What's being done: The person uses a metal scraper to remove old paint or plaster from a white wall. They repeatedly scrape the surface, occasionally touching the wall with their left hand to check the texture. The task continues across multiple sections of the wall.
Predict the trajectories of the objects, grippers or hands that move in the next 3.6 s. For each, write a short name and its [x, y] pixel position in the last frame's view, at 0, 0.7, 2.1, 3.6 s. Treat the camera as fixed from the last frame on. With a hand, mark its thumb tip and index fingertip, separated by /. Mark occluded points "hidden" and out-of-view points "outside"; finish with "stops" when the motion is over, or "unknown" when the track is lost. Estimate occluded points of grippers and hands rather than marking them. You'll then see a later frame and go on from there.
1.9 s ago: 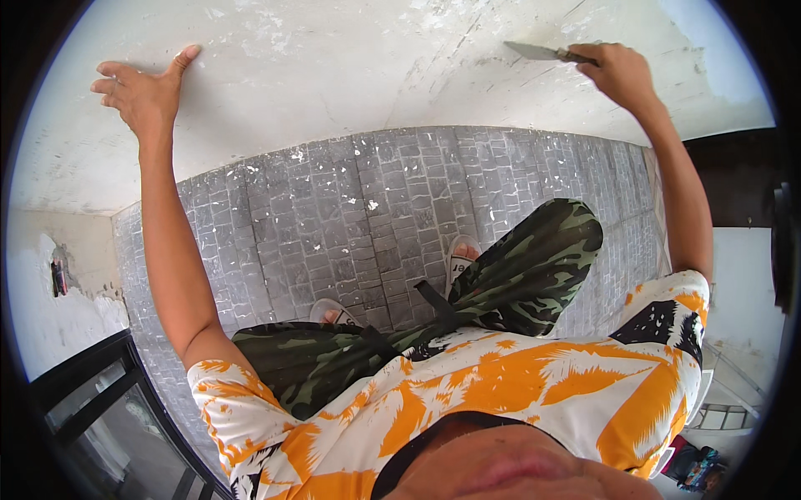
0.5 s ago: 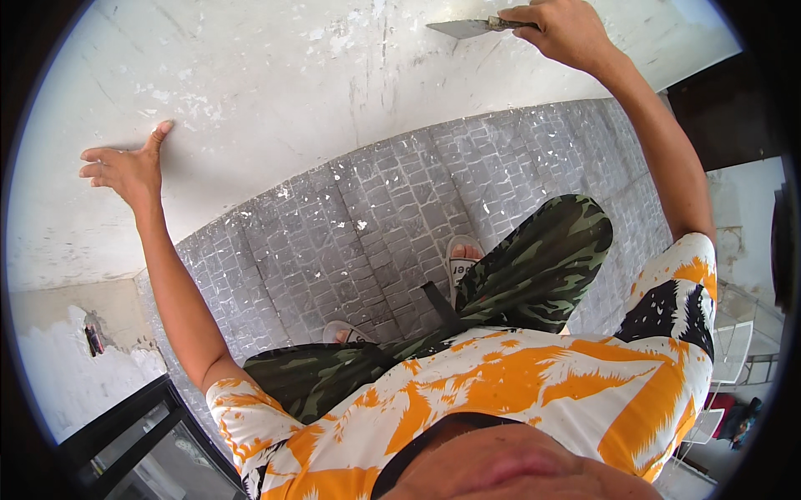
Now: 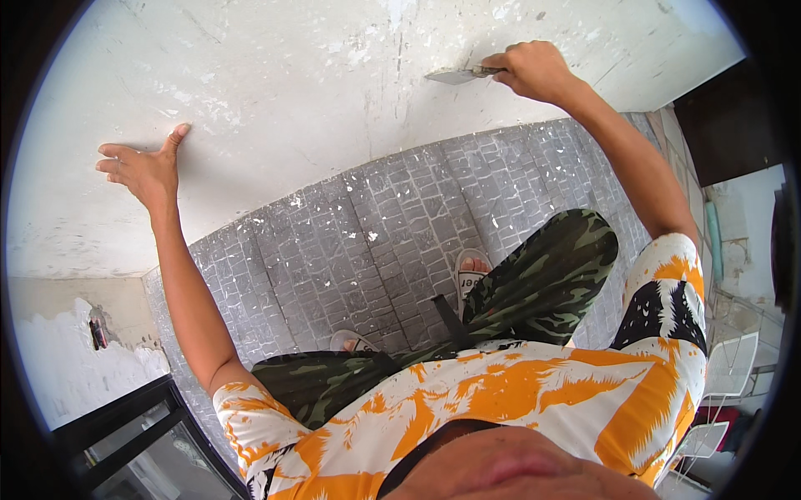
metal paint scraper with dark handle: [468, 74] [390, 83] [478, 127] [515, 113]
right hand: [509, 66]/[496, 54] [444, 62]/[430, 49] [473, 127]/[494, 128] [506, 119]/[526, 115]

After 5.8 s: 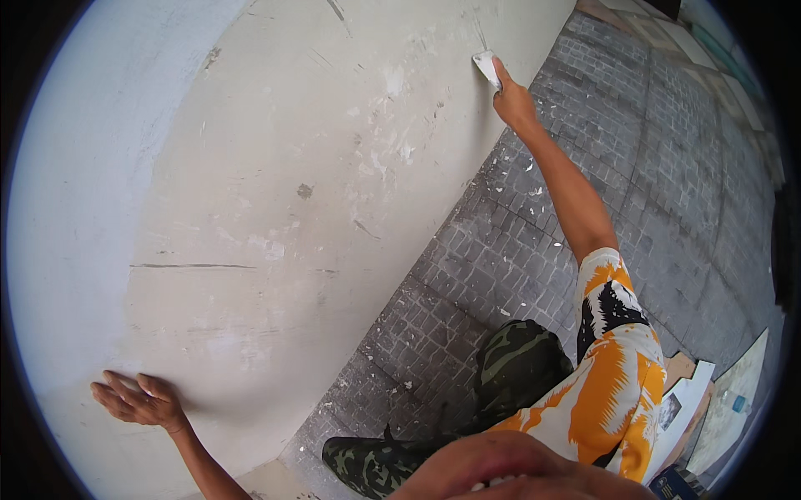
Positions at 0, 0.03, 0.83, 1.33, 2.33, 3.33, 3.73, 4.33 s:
metal paint scraper with dark handle: [494, 81] [490, 90] [473, 61] outside [381, 172] [361, 165] [378, 139] [321, 173]
left hand: [134, 376]/[101, 371] [134, 376]/[101, 371] [134, 375]/[102, 369] [137, 371]/[106, 365] [137, 366]/[107, 353] stops
right hand: [495, 96]/[493, 62] [496, 94]/[492, 60] [482, 61]/[489, 24] outside [385, 173]/[370, 108] [375, 144]/[379, 69] [390, 136]/[389, 66] [332, 137]/[326, 51]

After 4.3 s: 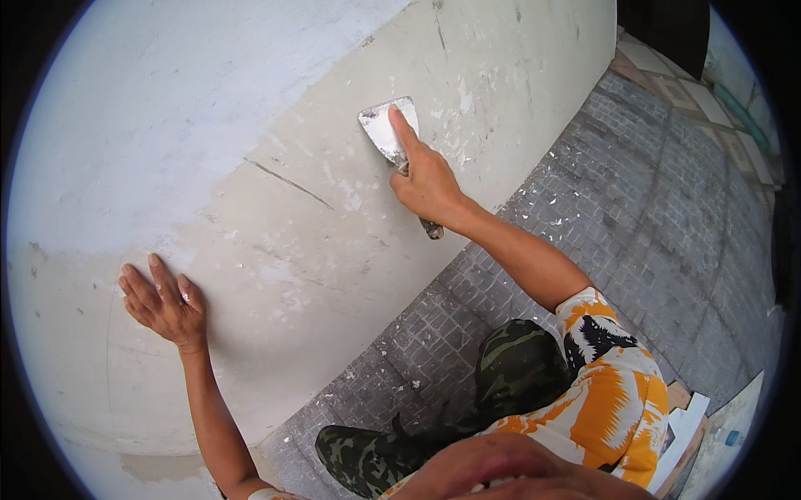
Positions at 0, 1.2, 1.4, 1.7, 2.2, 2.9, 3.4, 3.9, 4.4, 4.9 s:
metal paint scraper with dark handle: [402, 157] [431, 85] [430, 37] [386, 70] [292, 202] [296, 342] [357, 282] [365, 328] [391, 225] [439, 213]
left hand: [176, 276]/[149, 252] [176, 276]/[151, 251] [188, 271]/[154, 250] [219, 266]/[174, 253] [390, 411]/[377, 390] [410, 482]/[390, 453] [407, 491]/[386, 462] [409, 461]/[396, 433] [402, 446]/[397, 419] [393, 433]/[382, 407]
right hand: [417, 133]/[425, 70] [430, 84]/[425, 25] [416, 81]/[418, 18] [384, 87]/[395, 26] [314, 216]/[258, 216] [309, 322]/[276, 340] [353, 267]/[341, 262] [374, 335]/[372, 330] [395, 217]/[390, 211] [448, 216]/[446, 215]

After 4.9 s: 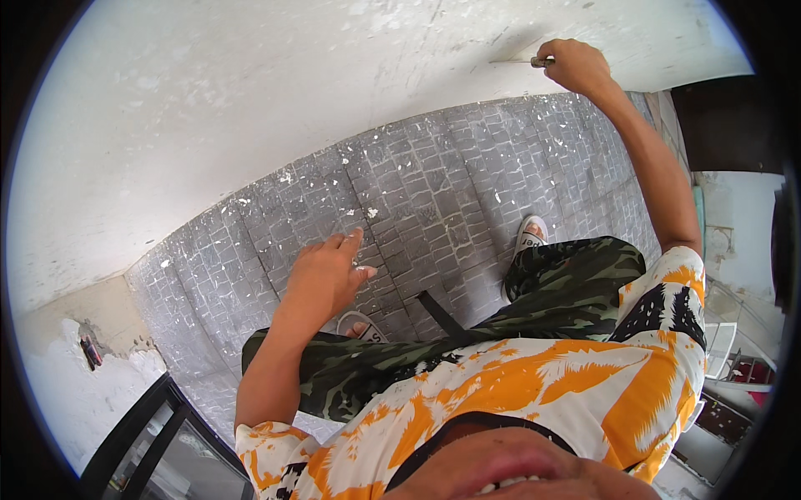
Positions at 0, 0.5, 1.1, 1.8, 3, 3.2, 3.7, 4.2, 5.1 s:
metal paint scraper with dark handle: [527, 61] [570, 76] [553, 84] [569, 61] [532, 41] [538, 32] [538, 39] [547, 45] [537, 41]
left hand: [371, 272]/[359, 230] [403, 118]/[363, 66] unknown
right hand: [536, 70]/[529, 67] [580, 85]/[579, 82] [567, 93]/[558, 84] [596, 68]/[583, 53] [561, 64]/[541, 44] [560, 60]/[538, 41] [568, 69]/[539, 49] [577, 69]/[551, 48] [563, 64]/[545, 45]

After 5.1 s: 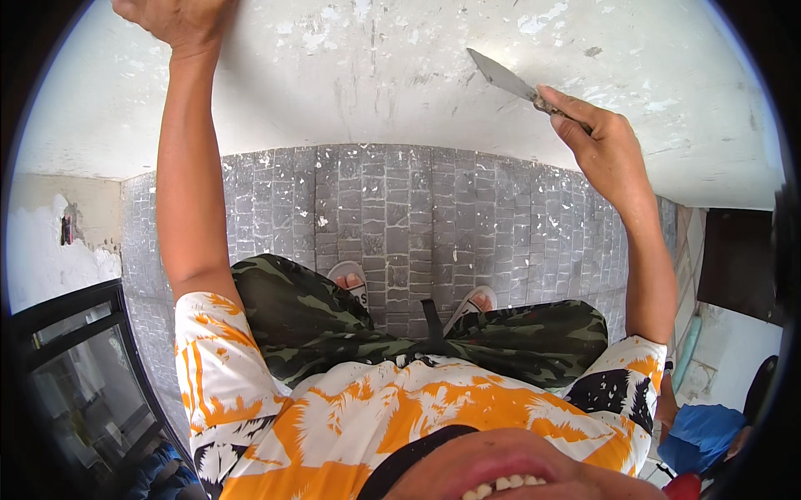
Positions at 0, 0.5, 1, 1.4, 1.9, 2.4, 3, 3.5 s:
metal paint scraper with dark handle: [526, 91] [502, 98] [500, 114] [501, 109] [555, 102] [405, 71] [535, 41] [349, 56]
right hand: [550, 125]/[535, 99] [535, 130]/[522, 101] [541, 137]/[530, 110] [541, 151]/[531, 128] [546, 128]/[531, 99] [479, 84]/[463, 61] [565, 70]/[548, 44] [384, 73]/[372, 45]

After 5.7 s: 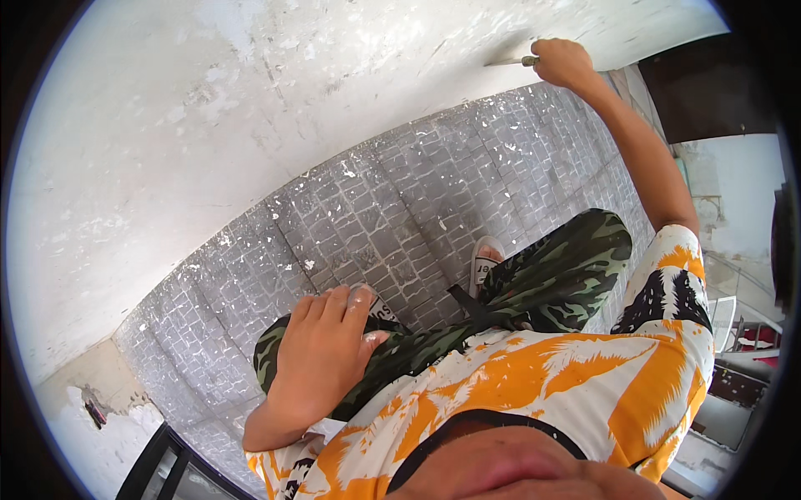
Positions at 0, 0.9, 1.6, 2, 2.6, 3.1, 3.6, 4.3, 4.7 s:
metal paint scraper with dark handle: [519, 61] [499, 84] [548, 66] [545, 67] [546, 68] [543, 86] [548, 69] [567, 71] [569, 73]
right hand: [519, 77]/[518, 72] [483, 101]/[502, 90] [535, 74]/[545, 70] [544, 75]/[557, 71] [541, 73]/[551, 75] [545, 89]/[536, 87] [548, 79]/[544, 78] [565, 74]/[562, 73] [565, 75]/[561, 74]

